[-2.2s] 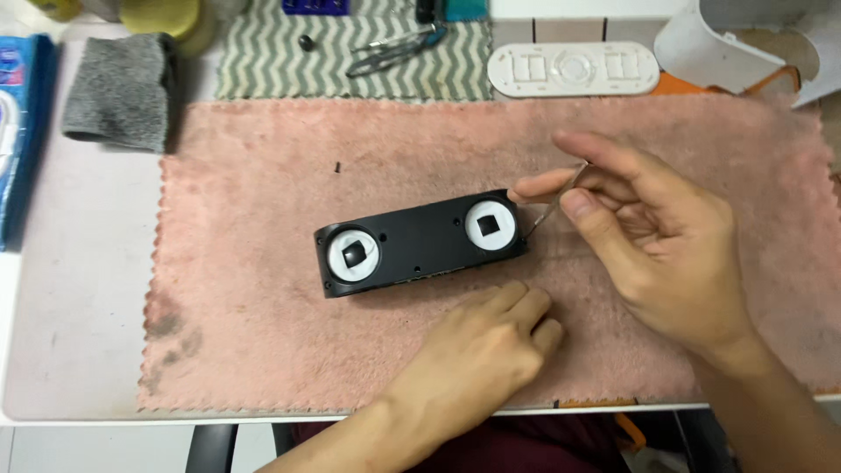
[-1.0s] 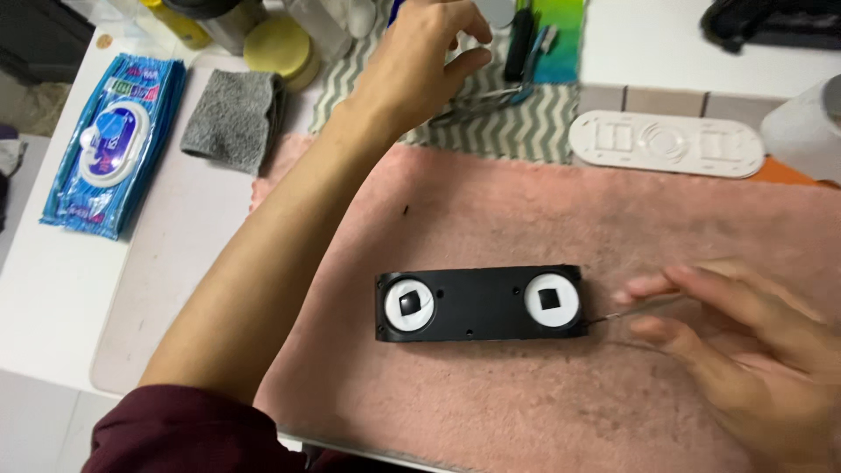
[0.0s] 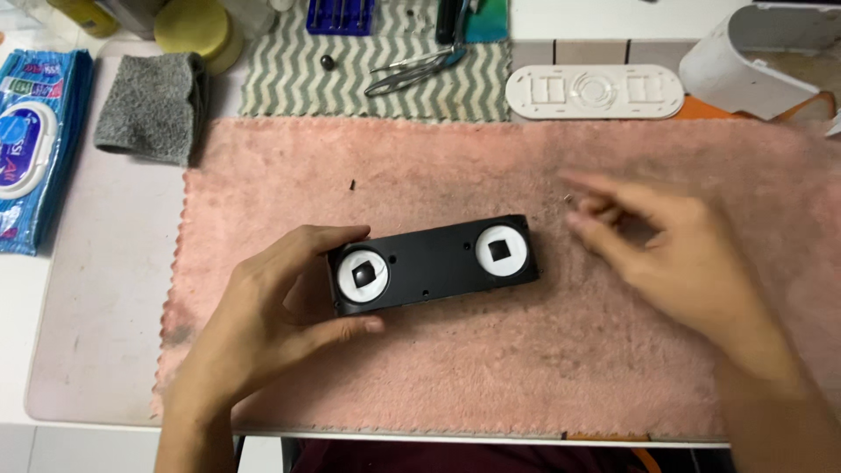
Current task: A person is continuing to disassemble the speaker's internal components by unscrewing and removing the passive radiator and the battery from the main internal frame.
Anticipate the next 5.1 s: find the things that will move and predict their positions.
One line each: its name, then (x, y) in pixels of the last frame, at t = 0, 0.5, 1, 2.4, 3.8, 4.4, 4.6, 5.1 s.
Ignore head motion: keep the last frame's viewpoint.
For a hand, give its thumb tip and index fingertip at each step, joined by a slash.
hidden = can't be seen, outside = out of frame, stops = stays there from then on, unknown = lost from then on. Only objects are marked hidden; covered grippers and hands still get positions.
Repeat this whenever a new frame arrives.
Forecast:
thin silver precision screwdriver: (581, 208) hidden hidden hidden (556, 222) (543, 237) stops
small black screw: (352, 185) (352, 185) (352, 185) (352, 185) hidden (456, 187) stops
left hand: (381, 337)/(366, 242) (368, 345)/(357, 256) (357, 339)/(348, 260) (355, 335)/(345, 247) (358, 199)/(374, 188) (444, 180)/(454, 153) (410, 174)/(417, 165) (376, 153)/(381, 150)
right hand: (581, 240)/(564, 187) (548, 249)/(531, 227) (540, 249)/(535, 239) (563, 216)/(530, 218) (568, 287)/(553, 259) (569, 265)/(550, 262) (562, 269)/(547, 261) (586, 282)/(561, 276)

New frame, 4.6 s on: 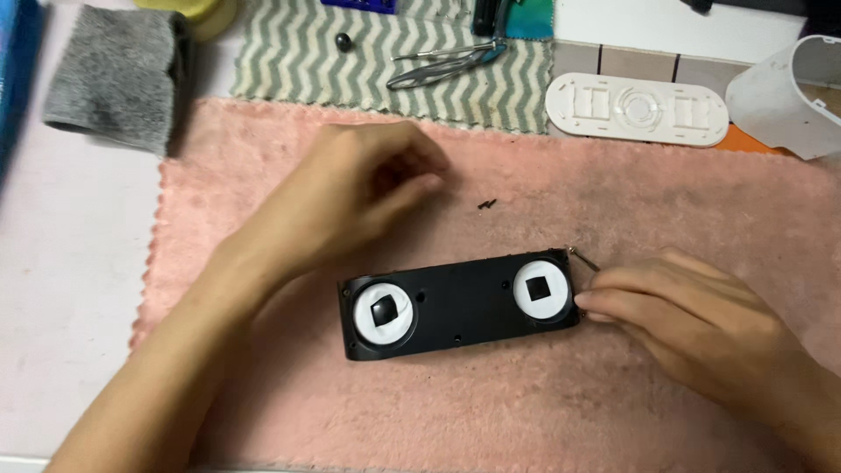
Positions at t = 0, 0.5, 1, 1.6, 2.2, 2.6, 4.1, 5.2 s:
silver precision screwdriver with thicker handle: hidden hidden hidden hidden outside (358, 115) (617, 263) (541, 294)
left hand: (440, 194)/(447, 183) (399, 165)/(404, 160) (377, 133)/(367, 167) (385, 129)/(344, 173) (346, 97)/(338, 138) (363, 153)/(357, 146) (458, 382)/(486, 254) (455, 364)/(507, 266)
right hand: (598, 312)/(584, 303) (615, 322)/(590, 315) (460, 79)/(452, 80) outside outside (314, 85)/(341, 41) (608, 277)/(627, 260) (547, 282)/(524, 272)

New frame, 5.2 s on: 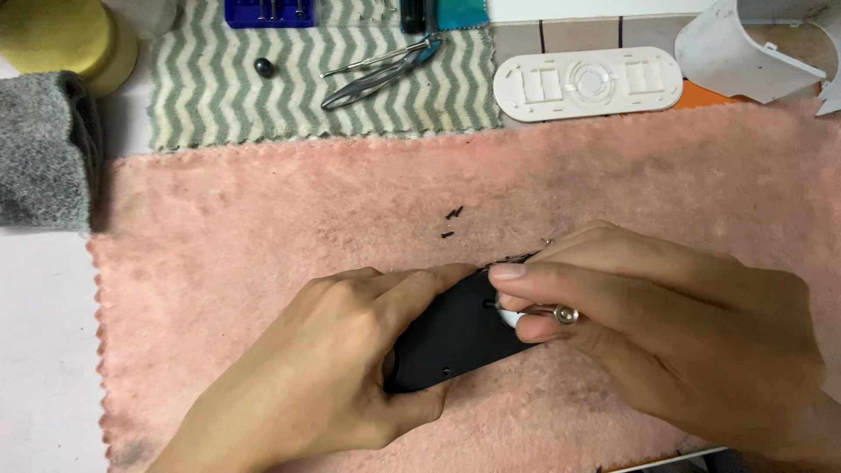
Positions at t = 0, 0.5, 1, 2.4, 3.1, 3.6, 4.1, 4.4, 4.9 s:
black speaker frame with two white drivers and green circuit board: (453, 331) (452, 330) (454, 330) (429, 337) (451, 319) (428, 306) (425, 325) (377, 399) (348, 424)
silver precision screwdriver with thicker handle: (532, 310) (508, 303) (510, 296) (572, 311) (583, 309) (588, 309) (541, 336) (514, 352) (540, 356)
left hand: (456, 391)/(491, 275) (452, 394)/(487, 277) (461, 396)/(482, 285) (302, 436)/(375, 327) (322, 344)/(363, 292) (315, 288)/(370, 308) (322, 320)/(375, 343) (313, 415)/(321, 362) outside/(274, 448)
right hand: (536, 294)/(510, 290) (513, 340)/(516, 308) (530, 305)/(510, 278) (669, 299)/(601, 267) (566, 289)/(544, 224) (526, 230)/(555, 308) (540, 297)/(514, 301) (496, 408)/(475, 359) outside/(470, 353)

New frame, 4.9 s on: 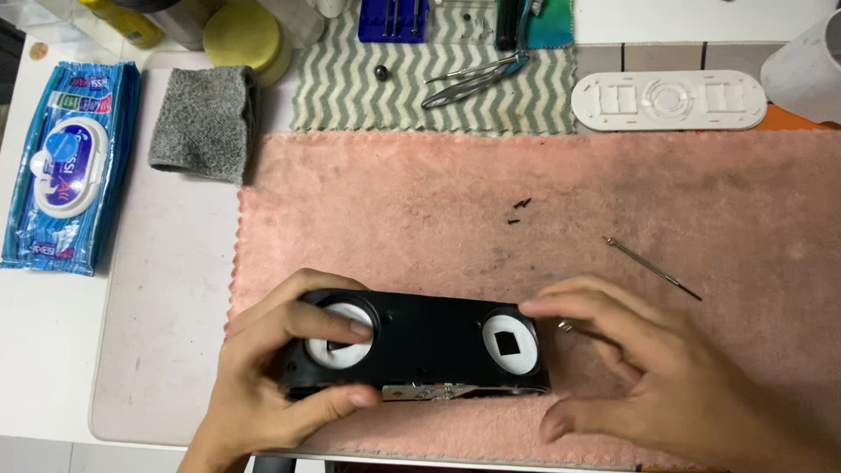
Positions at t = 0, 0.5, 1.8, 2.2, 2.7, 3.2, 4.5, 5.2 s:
black speaker frame with two white drivers and green circuit board: (415, 346) (427, 347) (486, 297) (492, 267) (502, 235) (511, 180) (474, 143) (448, 149)
silver precision screwdriver with thicker handle: (586, 332) (640, 325) hidden (662, 342) (736, 266) (677, 209) (523, 225) (523, 226)
left hand: (373, 402)/(363, 342) (377, 407)/(409, 369) (402, 245)/(506, 191) (417, 310)/(434, 214) (409, 279)/(415, 155) (425, 153)/(461, 184) (414, 164)/(448, 175) (418, 179)/(451, 168)
right hand: (542, 438)/(521, 321) (565, 372)/(603, 251) (479, 424)/(546, 311) (578, 365)/(634, 259) (642, 321)/(653, 207) (660, 113)/(654, 169) (530, 250)/(550, 226) (519, 241)/(529, 250)

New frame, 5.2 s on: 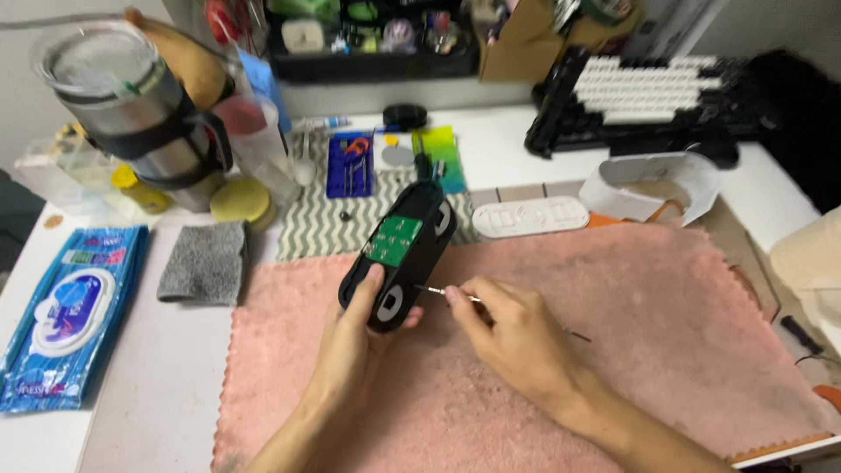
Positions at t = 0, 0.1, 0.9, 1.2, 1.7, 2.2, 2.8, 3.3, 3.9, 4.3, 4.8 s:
black speaker frame with two white drivers and green circuit board: (398, 255) (401, 259) (418, 262) (438, 266) (448, 277) (393, 224) (343, 201) (321, 203) (304, 204) stops
silver precision screwdriver with thicker handle: (452, 294) (461, 303) (482, 320) (513, 325) (540, 326) (525, 305) hidden hidden hidden hidden hidden
left hand: (382, 274)/(401, 268) (387, 279)/(402, 275) (402, 291)/(399, 277) (421, 304)/(404, 260) (431, 311)/(418, 264) (353, 265)/(383, 257) (297, 245)/(334, 235) (277, 244)/(310, 232) (263, 241)/(296, 232) stops
right hand: (451, 303)/(460, 311) (443, 299)/(464, 325) (460, 313)/(449, 303) (494, 325)/(485, 309) (523, 327)/(509, 314) (524, 315)/(516, 302) (454, 309)/(467, 303) (455, 305)/(465, 299) (460, 298)/(472, 298) (449, 304)/(457, 294) (455, 312)/(470, 303)

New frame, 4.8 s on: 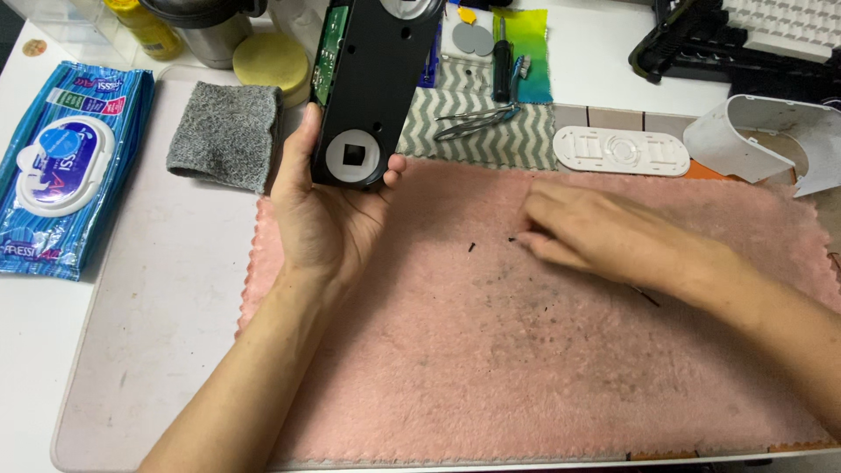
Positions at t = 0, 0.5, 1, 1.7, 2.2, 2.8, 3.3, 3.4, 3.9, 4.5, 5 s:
black speaker frame with two white drivers and green circuit board: (374, 76) (377, 76) (379, 77) (348, 65) (342, 62) (336, 57) (386, 81) (427, 111) (502, 216) (503, 216) (507, 229)
small black screw: (472, 247) (472, 247) (470, 248) (462, 229) hidden hidden hidden hidden hidden hidden hidden
left hand: (312, 115)/(359, 109) (317, 116)/(358, 116) (317, 120)/(357, 115) (286, 107)/(333, 109) (282, 106)/(330, 105) (278, 101)/(330, 101) (327, 113)/(380, 118) (369, 133)/(408, 142) (435, 171)/(453, 234) (472, 231)/(463, 161) (470, 244)/(469, 181)
right hand: (522, 250)/(540, 242) (537, 248)/(550, 249) (480, 256)/(464, 248) (479, 234)/(475, 227) (506, 207)/(505, 214) (444, 72)/(444, 73) (467, 47)/(458, 56) (521, 34)/(494, 37) (580, 266)/(593, 158) (549, 256)/(542, 198) (555, 265)/(551, 209)

